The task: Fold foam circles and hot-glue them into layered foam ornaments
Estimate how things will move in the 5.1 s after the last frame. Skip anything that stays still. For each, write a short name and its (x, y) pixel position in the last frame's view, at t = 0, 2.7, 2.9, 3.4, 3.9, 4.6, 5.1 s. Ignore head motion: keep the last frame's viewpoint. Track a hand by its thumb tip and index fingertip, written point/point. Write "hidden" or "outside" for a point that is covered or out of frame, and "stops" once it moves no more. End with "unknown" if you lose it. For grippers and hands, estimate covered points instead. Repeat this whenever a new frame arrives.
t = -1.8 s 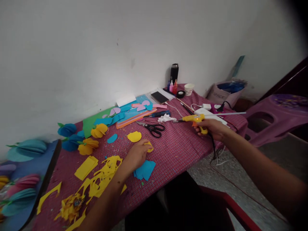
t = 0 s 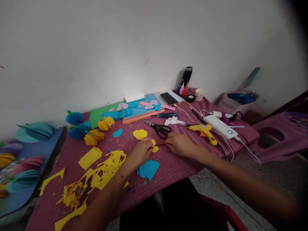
folded yellow foam circle: (154, 147) (153, 146) (153, 147) (151, 148) (153, 148) (138, 138) hidden
left hand: (152, 148)/(153, 152) (148, 149)/(151, 150) (148, 146)/(150, 146) (134, 138)/(137, 138) (132, 136)/(135, 135) (134, 133)/(134, 134) (135, 133)/(137, 133)
right hand: (168, 144)/(167, 146) (169, 139)/(164, 138) (165, 139)/(160, 139) (155, 145)/(147, 142) (154, 142)/(153, 143) (144, 125)/(145, 124) (151, 126)/(149, 127)

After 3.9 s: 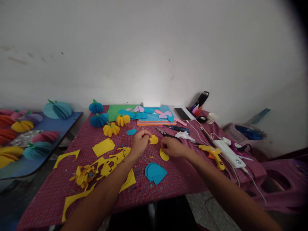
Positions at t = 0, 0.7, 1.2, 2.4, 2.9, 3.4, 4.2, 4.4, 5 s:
folded yellow foam circle: (164, 155) (153, 140) hidden hidden hidden hidden hidden hidden hidden
left hand: (148, 137)/(151, 137) (151, 135)/(150, 136) (151, 135)/(152, 136) (152, 136)/(153, 136) (147, 138)/(152, 139) (144, 130)/(146, 128) (160, 152)/(161, 149) (156, 143)/(155, 143) (159, 145)/(158, 149)
right hand: (165, 149)/(164, 150) (162, 130)/(163, 129) (168, 133)/(166, 133) (167, 131)/(165, 131) (165, 133)/(163, 134) (157, 168)/(153, 162) (164, 154)/(164, 157) (163, 159)/(163, 156) (163, 155)/(163, 159)

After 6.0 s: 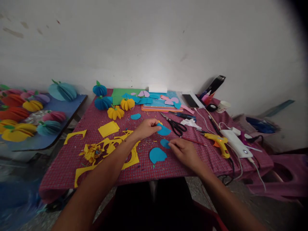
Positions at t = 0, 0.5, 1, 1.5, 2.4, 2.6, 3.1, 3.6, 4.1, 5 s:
stack of blue foam semicircles: (157, 155) (164, 131) (162, 127) (165, 132) (161, 126) (161, 126) (164, 131) (165, 134) (166, 136) (166, 139)
left hand: (162, 128)/(159, 130) (163, 130)/(161, 130) (160, 126)/(158, 126) (164, 134)/(163, 135) (160, 125)/(158, 127) (160, 125)/(159, 127) (162, 128)/(161, 129) (161, 137)/(162, 136) (163, 140)/(164, 135) (163, 142)/(167, 138)
right hand: (170, 145)/(168, 148) (171, 134)/(170, 135) (158, 156)/(152, 155) (167, 136)/(169, 140) (162, 158)/(156, 155) (162, 154)/(159, 156) (170, 136)/(168, 138) (170, 140)/(170, 132) (170, 140)/(169, 141) (168, 141)/(169, 142)

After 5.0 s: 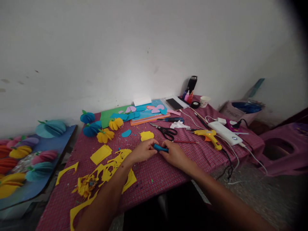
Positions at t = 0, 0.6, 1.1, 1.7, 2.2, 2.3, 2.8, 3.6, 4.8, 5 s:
left hand: (156, 152)/(159, 147) (155, 151)/(159, 148) (156, 150)/(162, 146) (158, 148)/(162, 144) (158, 146)/(162, 140) (158, 145)/(162, 141) (158, 148)/(163, 143) (156, 138)/(159, 142) (156, 154)/(158, 153) (156, 152)/(158, 153)
right hand: (161, 151)/(162, 151) (164, 147)/(162, 151) (166, 150)/(162, 150) (166, 149)/(162, 142) (165, 145)/(163, 143) (164, 146)/(162, 142) (165, 147)/(162, 149) (166, 144)/(164, 145) (164, 153)/(159, 152) (164, 152)/(159, 153)

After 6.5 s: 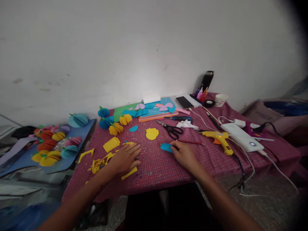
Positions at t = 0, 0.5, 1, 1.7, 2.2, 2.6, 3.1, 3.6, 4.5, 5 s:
stack of blue foam semicircles: (167, 148) (154, 148) (154, 145) (155, 145) stops
left hand: (140, 163)/(143, 151) (150, 141)/(152, 142) (151, 150)/(152, 149) (152, 150)/(154, 147) (153, 151)/(156, 145) (154, 150)/(158, 146) (153, 150)/(158, 147) (154, 149)/(157, 147) (154, 150)/(155, 150) (154, 150)/(156, 150)
right hand: (172, 148)/(169, 148) (159, 145)/(154, 146) (158, 143)/(154, 143) (161, 148)/(158, 146) (162, 147)/(156, 143) (161, 146)/(157, 144) stops

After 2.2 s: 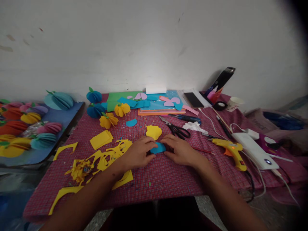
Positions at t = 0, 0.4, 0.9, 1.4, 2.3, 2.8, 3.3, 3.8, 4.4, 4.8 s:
left hand: (155, 156)/(159, 149) (155, 155)/(161, 151) (155, 154)/(161, 151) (156, 154)/(160, 152) (156, 155)/(157, 154) (156, 155)/(158, 154) (154, 149)/(157, 151) (154, 145)/(155, 144) (152, 144)/(155, 139) (152, 144)/(154, 146)
right hand: (166, 152)/(159, 147) (165, 150)/(160, 147) (165, 150)/(160, 147) (165, 150)/(162, 150) (166, 150)/(162, 149) (165, 150)/(162, 149) (165, 148)/(161, 147) (166, 142)/(164, 144) (168, 141)/(167, 143) (168, 142)/(167, 144)

